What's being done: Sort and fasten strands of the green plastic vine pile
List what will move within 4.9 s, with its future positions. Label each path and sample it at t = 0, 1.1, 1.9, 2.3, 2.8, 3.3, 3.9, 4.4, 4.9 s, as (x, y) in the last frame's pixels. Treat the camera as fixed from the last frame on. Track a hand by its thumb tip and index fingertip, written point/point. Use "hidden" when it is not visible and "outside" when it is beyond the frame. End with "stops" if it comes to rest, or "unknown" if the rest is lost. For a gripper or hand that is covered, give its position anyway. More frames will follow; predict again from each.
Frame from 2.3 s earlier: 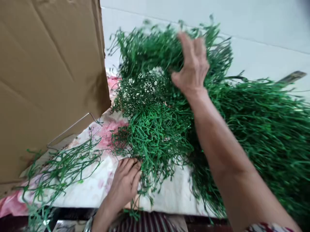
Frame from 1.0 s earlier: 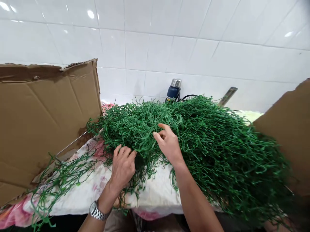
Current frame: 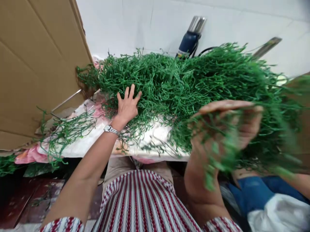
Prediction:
small tangle of green vine strands: (220, 142) (133, 163) (137, 177) (138, 177) (130, 177) (136, 186) (136, 186) (152, 159) (155, 157)
left hand: (135, 106)/(142, 93) (124, 161)/(129, 155) (130, 175)/(134, 169) (133, 172)/(134, 170) (127, 168)/(127, 167) (128, 181)/(130, 181) (142, 167)/(142, 171) (146, 162)/(148, 160) (150, 159)/(152, 159)
right hand: (222, 113)/(218, 103) (144, 151)/(135, 148) (143, 170)/(139, 166) (146, 172)/(139, 173) (146, 180)/(141, 178) (147, 173)/(142, 170) (150, 195)/(144, 189) (157, 165)/(152, 163) (158, 158)/(155, 157)

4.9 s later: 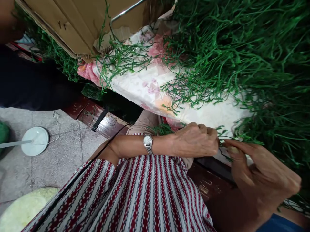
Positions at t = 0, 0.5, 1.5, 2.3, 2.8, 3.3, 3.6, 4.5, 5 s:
small tangle of green vine strands: (220, 139) (219, 138) (209, 132) (215, 131) (206, 133) (209, 134) (203, 134) (194, 139) (191, 140)
left hand: (210, 137)/(206, 138) (210, 137)/(206, 138) (206, 127)/(205, 117) (212, 130)/(216, 130) (210, 123)/(209, 124) (206, 130)/(209, 133) (209, 128)/(210, 129) (200, 133)/(200, 137) (195, 136)/(195, 143)
right hand: (227, 143)/(225, 140) (224, 142)/(222, 139) (243, 151)/(257, 145) (219, 135)/(220, 133) (213, 139)/(217, 127) (218, 135)/(217, 128) (204, 137)/(209, 126) (204, 137)/(202, 134) (204, 139)/(198, 136)

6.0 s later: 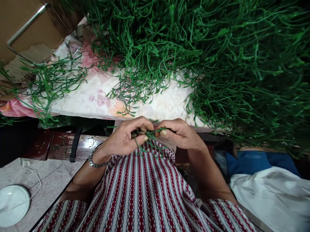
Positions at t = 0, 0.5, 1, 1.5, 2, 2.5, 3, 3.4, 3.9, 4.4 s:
small tangle of green vine strands: (148, 139) (150, 139) (138, 140) (139, 132) (143, 134) (142, 137) (135, 135) (135, 133) (136, 135) (120, 132)
small bundle of green vine strands: hidden hidden (171, 135) (159, 127) (153, 130) (152, 134) (167, 128) (165, 131) (147, 133) (153, 137)
left hand: (147, 136)/(152, 131) (152, 134)/(152, 137) (137, 135)/(142, 137) (142, 126)/(141, 126) (144, 128)/(145, 126) (146, 135)/(140, 141) (137, 130)/(131, 137) (137, 120)/(136, 127) (138, 127)/(139, 131) (123, 112)/(125, 117)
right hand: (160, 133)/(157, 135) (157, 134)/(156, 137) (175, 137)/(171, 139) (151, 129)/(148, 121) (149, 130)/(144, 123) (150, 133)/(149, 134) (165, 128)/(162, 127) (161, 127)/(156, 128) (138, 135)/(138, 135) (147, 138)/(144, 144)

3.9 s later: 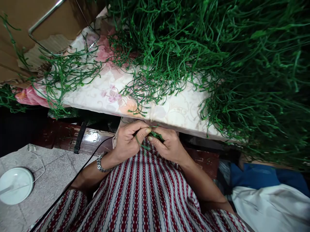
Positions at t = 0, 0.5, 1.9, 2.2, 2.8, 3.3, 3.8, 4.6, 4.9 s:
small tangle of green vine strands: (147, 137) (133, 133) (144, 134) (148, 135) (151, 142) (149, 134) (150, 131) (148, 140) (148, 141)
small bundle of green vine strands: (158, 137) (165, 142) (164, 131) (168, 128) (172, 126) (171, 128) (173, 128) (170, 131) (181, 124)
left hand: (150, 129)/(150, 134) (138, 113)/(138, 118) (153, 115)/(154, 121) (155, 125)/(158, 115) (156, 130)/(154, 125) (152, 126)/(148, 123) (155, 130)/(153, 125) (153, 133)/(149, 131) (153, 132)/(151, 134)
right hand: (148, 138)/(148, 137) (159, 143)/(154, 147) (150, 137)/(152, 133) (158, 131)/(160, 135) (163, 129)/(162, 129) (162, 127)/(162, 130) (163, 127)/(165, 133) (161, 128)/(161, 131) (167, 124)/(163, 126)

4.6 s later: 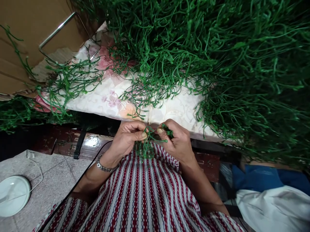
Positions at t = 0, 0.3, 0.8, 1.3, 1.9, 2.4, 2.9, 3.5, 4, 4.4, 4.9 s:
small tangle of green vine strands: (146, 142) (147, 143) (152, 146) (155, 148) (145, 143) (147, 143) (144, 144) (144, 146) (137, 148) (137, 145) (140, 144)
small bundle of green vine strands: (167, 132) (177, 126) (164, 133) (165, 141) (159, 139) (161, 139) (162, 136) (159, 139) (160, 140) (166, 133) (155, 136)
left hand: (151, 134)/(147, 133) (151, 134)/(149, 135) (149, 139)/(155, 140) (151, 146)/(157, 149) (148, 135)/(150, 130) (149, 134)/(150, 131) (149, 132)/(146, 132) (150, 139)/(148, 138) (146, 144)/(146, 145) (141, 134)/(143, 136) (148, 130)/(145, 128)
right hand: (159, 130)/(159, 133) (164, 126)/(161, 128) (154, 136)/(159, 141) (155, 145)/(159, 148) (149, 140)/(149, 135) (152, 137)/(151, 139) (150, 136)/(155, 142) (154, 138)/(161, 144) (150, 144)/(159, 148) (156, 137)/(160, 145) (142, 137)/(149, 141)

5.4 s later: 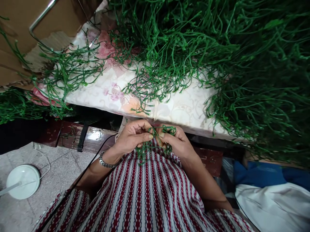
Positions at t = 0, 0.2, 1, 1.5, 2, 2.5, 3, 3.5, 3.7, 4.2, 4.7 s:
small tangle of green vine strands: (144, 146) (143, 148) (138, 129) (149, 139) (156, 140) (169, 145) (172, 125) (166, 125) (159, 124) (152, 126) (155, 124)
small bundle of green vine strands: (168, 131) (167, 132) (213, 132) hidden hidden hidden hidden hidden hidden hidden hidden
left hand: (156, 135)/(152, 134) (156, 137)/(151, 137) (137, 115)/(134, 113) (150, 122)/(147, 119) (156, 119)/(154, 118) (172, 122)/(169, 115) (165, 109)/(165, 98) (162, 124)/(164, 111) (167, 127)/(166, 124) (158, 120)/(157, 121) (150, 119)/(158, 116)
right hand: (158, 133)/(162, 140) (158, 136)/(160, 139) (201, 131)/(194, 134) (256, 99)/outside outside (166, 146)/(170, 110) (189, 107)/(182, 93) (175, 110)/(162, 99) (168, 111)/(151, 98) (162, 119)/(163, 99) (157, 123)/(156, 119)

